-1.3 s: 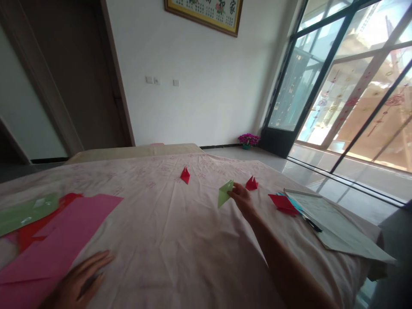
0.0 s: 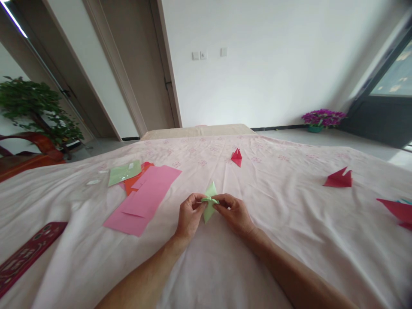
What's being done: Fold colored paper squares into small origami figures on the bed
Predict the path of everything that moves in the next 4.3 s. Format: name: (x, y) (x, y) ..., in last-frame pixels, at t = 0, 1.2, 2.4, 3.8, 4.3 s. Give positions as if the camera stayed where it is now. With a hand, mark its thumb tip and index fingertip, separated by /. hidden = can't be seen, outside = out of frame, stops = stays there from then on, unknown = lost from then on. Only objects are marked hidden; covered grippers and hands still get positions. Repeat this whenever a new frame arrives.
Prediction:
light green origami figure: (209, 202) (212, 204) (215, 206) (208, 187) (208, 187)
left hand: (209, 202)/(206, 199) (208, 201)/(206, 202) (209, 205)/(207, 211) (187, 173)/(191, 176) (192, 175)/(192, 173)
right hand: (215, 205)/(212, 200) (217, 200)/(214, 204) (220, 199)/(217, 203) (244, 161)/(246, 154) (238, 157)/(238, 158)

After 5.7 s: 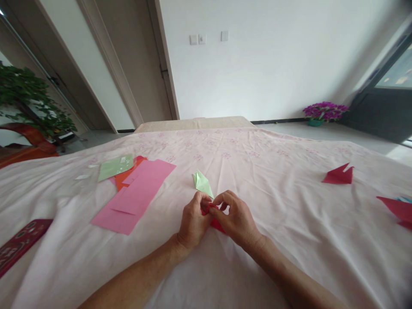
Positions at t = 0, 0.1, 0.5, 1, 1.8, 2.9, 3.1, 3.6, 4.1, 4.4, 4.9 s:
right hand: (212, 208)/(214, 208) (211, 209)/(214, 209) (213, 206)/(217, 209) (213, 205)/(217, 210) (216, 206)/(218, 210) (214, 202)/(218, 209) (215, 202)/(218, 209) (217, 205)/(220, 208) (215, 203)/(220, 208) stops

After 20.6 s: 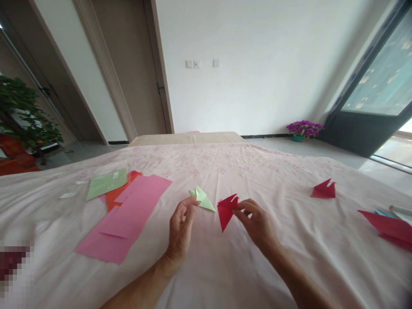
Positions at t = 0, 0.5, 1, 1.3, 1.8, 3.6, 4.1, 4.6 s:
light green origami figure: (203, 199) (203, 199) (203, 199) (203, 199) (204, 201) (249, 173) stops
red origami figure: (227, 210) (241, 175) (239, 173) stops
left hand: (195, 206)/(194, 199) (191, 199)/(189, 197) (192, 200)/(190, 199) (186, 197)/(186, 195) (198, 200)/(198, 200) (201, 195)/(202, 194) stops
right hand: (233, 209)/(232, 210) (247, 172)/(248, 171) (243, 173)/(243, 170) (242, 172)/(243, 169) (230, 196)/(225, 190) (252, 173)/(252, 170) stops

